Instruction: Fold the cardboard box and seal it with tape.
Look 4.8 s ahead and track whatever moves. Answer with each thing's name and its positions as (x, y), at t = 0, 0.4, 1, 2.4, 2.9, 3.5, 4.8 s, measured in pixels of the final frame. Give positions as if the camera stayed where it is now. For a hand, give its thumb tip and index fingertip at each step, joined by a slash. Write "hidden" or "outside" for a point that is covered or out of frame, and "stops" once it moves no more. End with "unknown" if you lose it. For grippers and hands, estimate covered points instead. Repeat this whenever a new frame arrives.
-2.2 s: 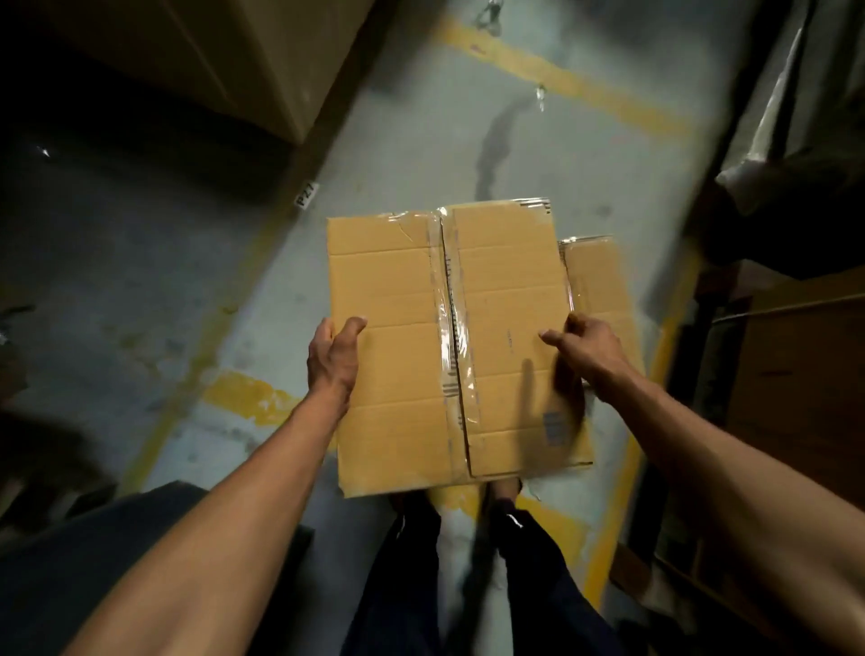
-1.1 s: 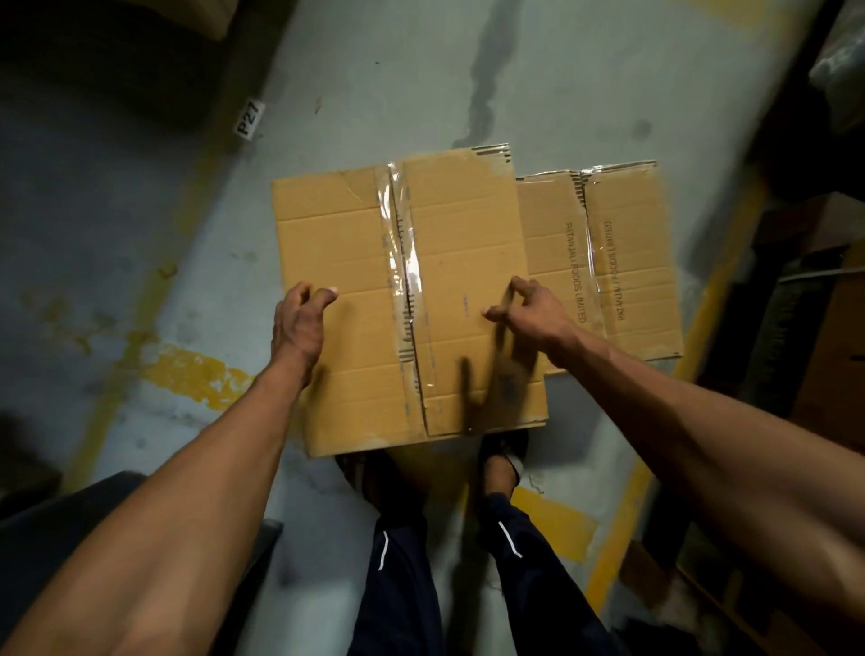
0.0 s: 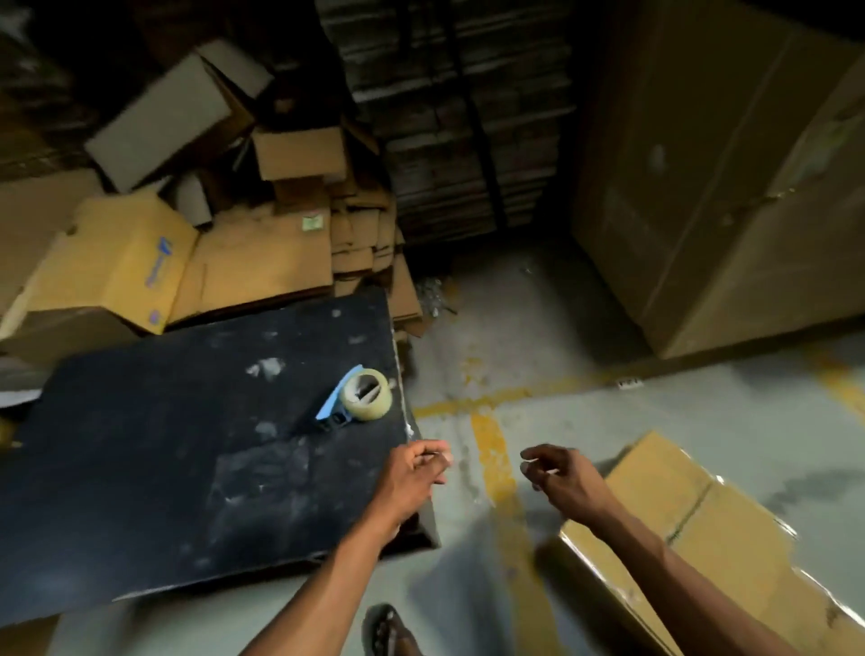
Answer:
yellow cardboard box with blue print: (101, 277) (101, 277) (101, 277) (73, 263) (155, 363) (144, 403) (154, 411)
left hand: (448, 460)/(450, 455) (206, 355)/(211, 350) outside outside (16, 414)/(5, 415) outside (82, 422)/(49, 395)
right hand: (524, 468)/(520, 462) (257, 334)/(265, 331) (50, 308)/(54, 300) (5, 246)/(18, 250) outside outside (189, 380)/(227, 342)

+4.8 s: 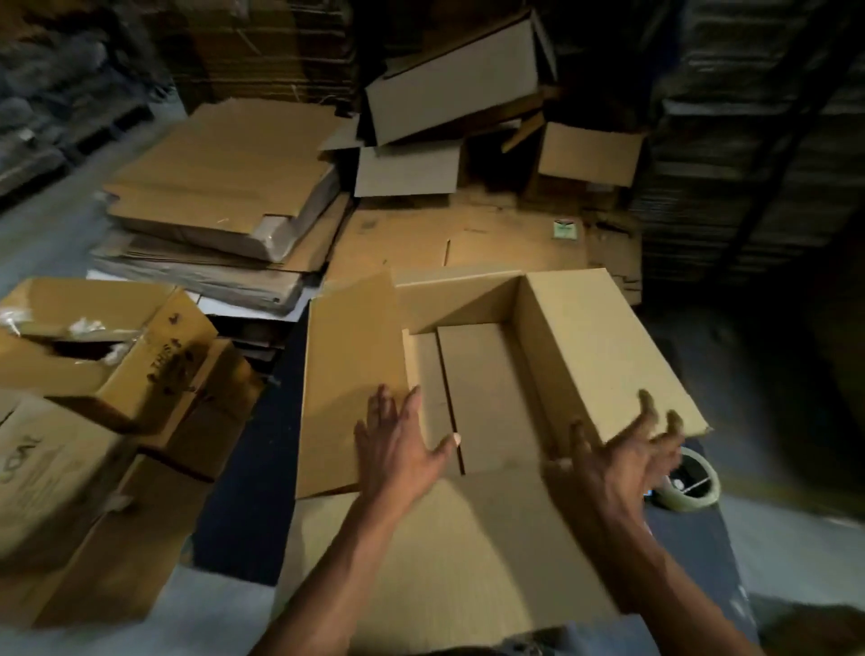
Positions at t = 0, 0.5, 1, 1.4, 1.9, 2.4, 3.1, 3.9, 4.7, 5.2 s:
yellow cardboard box with blue print: (466, 419) (444, 437) (446, 438) (472, 434) (435, 411) (420, 414) (420, 407) (441, 427) (427, 414) (504, 441)
blue tape dispenser with tape roll: (684, 482) (684, 482) (684, 482) (684, 482) (684, 482) (684, 482) (684, 482) (684, 482) (677, 479) (721, 396)
left hand: (455, 431)/(413, 381) (465, 454)/(433, 425) (505, 473)/(442, 452) (497, 467)/(466, 456) (435, 405)/(409, 401) (338, 332)/(331, 326) (255, 257)/(277, 271) (367, 419)/(353, 381) (532, 398)/(510, 386) (629, 422)/(596, 416)
right hand: (576, 424)/(637, 398) (569, 463)/(575, 410) (632, 600)/(540, 489) (602, 417)/(584, 424) (525, 368)/(522, 377) (430, 399)/(429, 392) (419, 405)/(439, 397) (501, 386)/(504, 359) (678, 466)/(646, 445) (745, 398)/(757, 376)

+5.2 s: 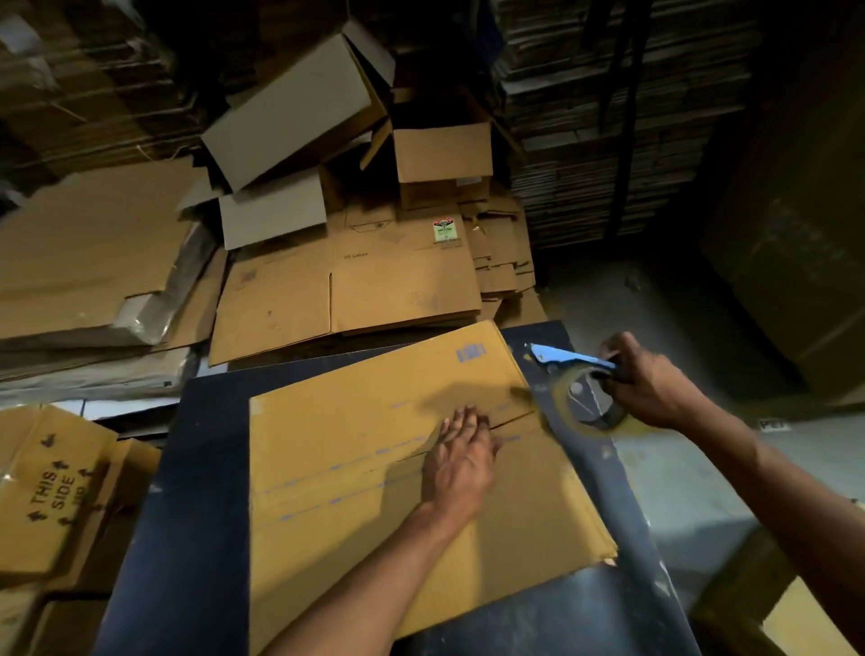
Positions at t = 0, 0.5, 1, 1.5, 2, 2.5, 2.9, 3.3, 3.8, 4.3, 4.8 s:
yellow cardboard box with blue print: (412, 480) (433, 480) (435, 480) (435, 469) (435, 469) (435, 469) (435, 469) (435, 469) (403, 481) (418, 481) (421, 481)
blue tape dispenser with tape roll: (581, 387) (418, 400) (387, 433) (341, 460) (290, 465) (332, 450) (328, 470) (321, 474) (307, 480) (330, 465) (413, 452)
left hand: (501, 441)/(481, 435) (360, 513)/(322, 452) (312, 473)/(321, 447) (268, 447)/(308, 456) (235, 465)/(248, 472) (200, 479)/(213, 487) (212, 501)/(224, 508) (258, 504)/(274, 517) (238, 511)/(243, 498) (301, 531)/(257, 482) (309, 530)/(269, 482)
right hand: (602, 383)/(607, 358) (421, 434)/(423, 390) (389, 467)/(389, 419) (376, 467)/(362, 425) (296, 493)/(293, 437) (335, 475)/(334, 425) (332, 483)/(326, 442) (323, 491)/(308, 431) (314, 512)/(272, 444) (345, 474)/(294, 456) (429, 454)/(380, 440)

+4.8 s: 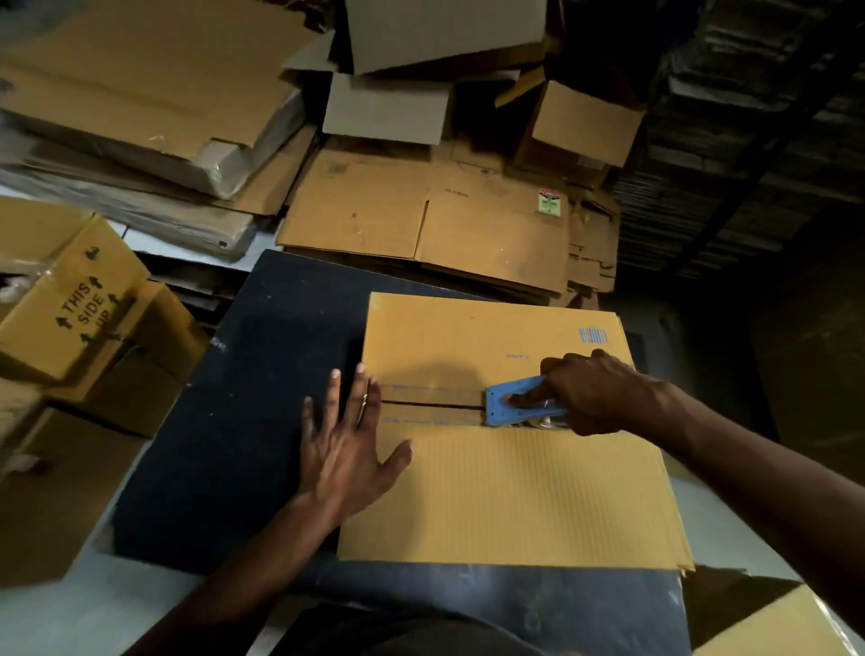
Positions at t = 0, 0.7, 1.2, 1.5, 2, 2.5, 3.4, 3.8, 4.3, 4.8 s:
yellow cardboard box with blue print: (507, 433) (478, 439) (458, 450) (452, 449) (443, 443) (452, 449) (501, 431) (514, 436) (526, 439) (559, 451)
blue tape dispenser with tape roll: (527, 406) (489, 410) (562, 434) (555, 435) (587, 440) (611, 447) (669, 469) (625, 471) (660, 511) (671, 498)
left hand: (410, 439)/(372, 380) (452, 467)/(430, 393) (424, 478)/(408, 400) (476, 492)/(441, 407) (550, 501)/(519, 418) (646, 517)/(588, 420) (639, 519)/(634, 437) (625, 521)/(612, 461) (624, 516)/(620, 449) (632, 500)/(612, 423)
right hand: (549, 413)/(502, 383) (513, 419)/(469, 393) (583, 448)/(538, 416) (574, 443)/(533, 416) (612, 448)/(573, 418) (638, 454)/(612, 426) (699, 478)/(668, 454) (648, 465)/(641, 454) (686, 507)/(647, 489) (645, 424)/(635, 412)

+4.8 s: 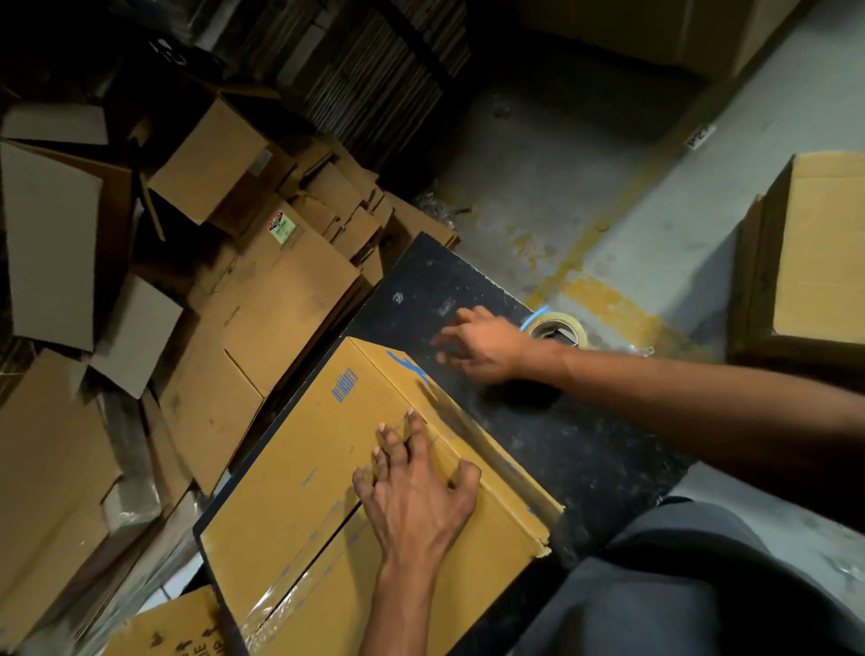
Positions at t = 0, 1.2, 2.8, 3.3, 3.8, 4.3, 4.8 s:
yellow cardboard box with blue print: (372, 514) (343, 559) (261, 641) (295, 550) (295, 505) (307, 493) (302, 491)
blue tape dispenser with tape roll: (554, 330) (554, 330) (554, 330) (554, 330) (554, 330) (539, 358) (544, 410)
left hand: (462, 461)/(407, 407) (385, 510)/(353, 467) outside/(203, 644) (211, 577)/(182, 554) (410, 549)/(341, 514) (403, 513)/(356, 487) (443, 477)/(475, 479)
right hand: (442, 355)/(439, 342) (375, 426)/(362, 420) (237, 621)/(224, 566) (321, 452)/(305, 399) (355, 450)/(378, 365) (538, 361)/(514, 330) (546, 403)/(543, 387)

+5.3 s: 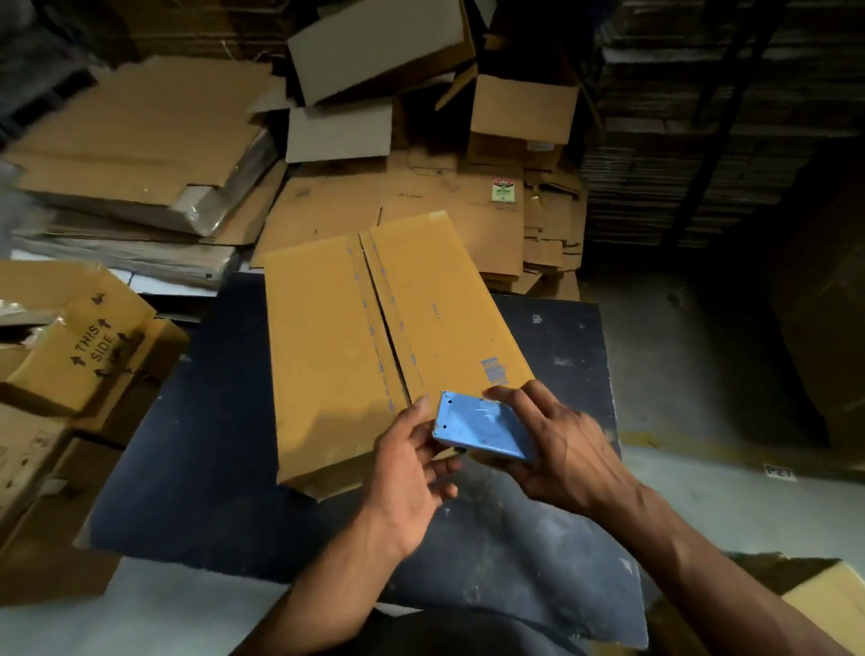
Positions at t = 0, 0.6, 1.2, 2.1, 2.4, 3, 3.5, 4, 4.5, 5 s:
blue tape dispenser with tape roll: (484, 430) (373, 442) (352, 454) (345, 458) (357, 454) (469, 419) (470, 414) (491, 405) (541, 387) (545, 385)
left hand: (429, 404)/(457, 420) (247, 486)/(261, 495) (264, 478)/(276, 491) (287, 468)/(264, 451) (320, 469)/(318, 440) (328, 469)/(319, 439) (426, 482)/(395, 421) (427, 459)/(419, 420) (429, 464)/(421, 419) (501, 453)/(486, 385)
right hand: (485, 458)/(489, 396) (396, 451)/(350, 423) (367, 449)/(327, 431) (365, 460)/(325, 444) (387, 447)/(343, 435) (498, 412)/(438, 405) (501, 408)/(447, 404) (531, 391)/(466, 395) (577, 380)/(518, 379) (584, 383)/(524, 378)

